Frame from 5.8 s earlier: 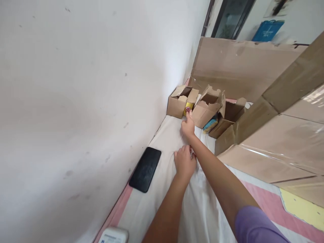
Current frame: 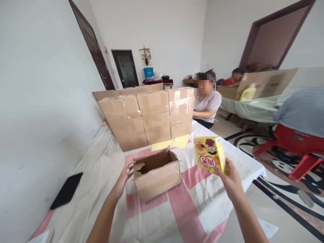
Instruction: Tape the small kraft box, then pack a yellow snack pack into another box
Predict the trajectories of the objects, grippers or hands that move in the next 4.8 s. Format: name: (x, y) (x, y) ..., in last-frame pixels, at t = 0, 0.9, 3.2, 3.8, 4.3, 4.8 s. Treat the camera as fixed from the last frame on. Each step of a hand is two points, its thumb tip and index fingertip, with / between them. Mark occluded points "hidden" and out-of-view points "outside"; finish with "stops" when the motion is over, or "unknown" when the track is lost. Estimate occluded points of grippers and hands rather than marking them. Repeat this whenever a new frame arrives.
open brown cardboard box: (157, 174) (155, 190) (146, 178) (150, 180) (157, 182) (156, 185)
yellow snack pack: hidden (157, 161) (160, 177) (156, 175) stops
left hand: (129, 166)/(136, 162) (135, 170)/(136, 154) (133, 173)/(135, 161) (118, 172)/(133, 158) (137, 171)/(135, 158) (136, 171)/(137, 172)

